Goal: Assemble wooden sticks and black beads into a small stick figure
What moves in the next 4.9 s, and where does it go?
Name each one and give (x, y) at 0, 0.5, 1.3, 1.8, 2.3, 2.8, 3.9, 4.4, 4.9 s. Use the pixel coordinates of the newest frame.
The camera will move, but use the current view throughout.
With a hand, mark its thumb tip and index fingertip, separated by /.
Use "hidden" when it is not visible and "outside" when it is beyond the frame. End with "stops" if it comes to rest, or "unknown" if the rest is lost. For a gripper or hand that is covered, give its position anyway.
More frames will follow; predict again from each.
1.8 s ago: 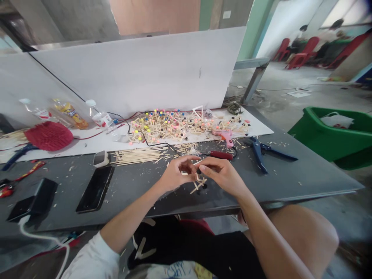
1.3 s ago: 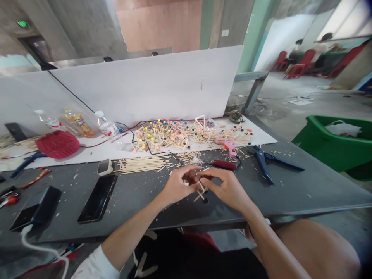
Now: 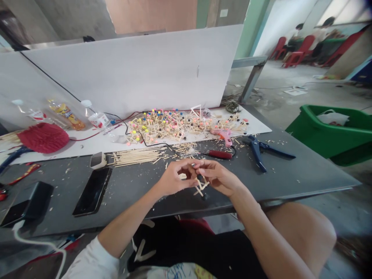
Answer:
small wooden stick figure with black beads: (202, 187) (196, 185) (196, 185) (195, 185) (201, 190) (198, 186) (195, 169) (188, 162) (188, 162)
left hand: (201, 185)/(201, 164) (197, 183)/(200, 159) (197, 184)/(200, 160) (196, 184)/(200, 160) (199, 187)/(203, 162) (199, 180)/(200, 158) (193, 172)/(192, 156) (185, 161)/(176, 148) (185, 161)/(177, 149)
right hand: (199, 173)/(195, 168) (199, 174)/(194, 169) (200, 176)/(197, 170) (199, 173)/(198, 170) (199, 178)/(200, 171) (196, 177)/(195, 171) (201, 164)/(197, 160) (200, 165)/(193, 164) (197, 167)/(190, 168)

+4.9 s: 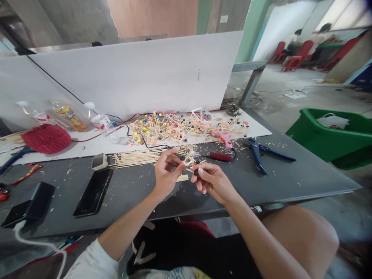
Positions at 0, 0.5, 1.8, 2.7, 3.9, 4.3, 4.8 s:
small wooden stick figure with black beads: (189, 164) (189, 163) (191, 168) (190, 166) (200, 180) (202, 189) (203, 192)
left hand: (187, 163)/(179, 151) (186, 163)/(178, 151) (190, 165)/(185, 153) (188, 165)/(182, 152) (198, 178)/(195, 158) (200, 184)/(200, 163) (201, 187)/(202, 166)
right hand: (198, 169)/(191, 170) (199, 167)/(191, 166) (201, 167)/(196, 167) (196, 178)/(194, 170) (206, 164)/(202, 164) (198, 174)/(196, 177) (198, 176)/(195, 171)

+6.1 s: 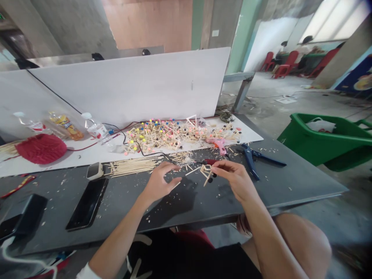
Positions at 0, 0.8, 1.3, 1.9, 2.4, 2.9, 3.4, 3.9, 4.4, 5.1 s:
small wooden stick figure with black beads: (208, 174) (219, 160) (223, 154) (219, 152) (213, 156) (210, 153) (137, 136) (111, 144) (112, 148) (114, 153)
left hand: (181, 178)/(180, 170) (183, 150)/(183, 152) (193, 138)/(196, 137) (193, 140)/(195, 141) (195, 139)/(196, 140) (117, 139)/(118, 140) (117, 152)/(118, 154) (88, 155)/(89, 152) (102, 157)/(105, 154) (113, 159)/(114, 159)
right hand: (212, 168)/(213, 168) (223, 155)/(224, 157) (228, 150)/(229, 153) (224, 149)/(225, 151) (218, 152)/(220, 153) (211, 149)/(215, 149) (140, 134)/(139, 135) (115, 141)/(113, 143) unknown

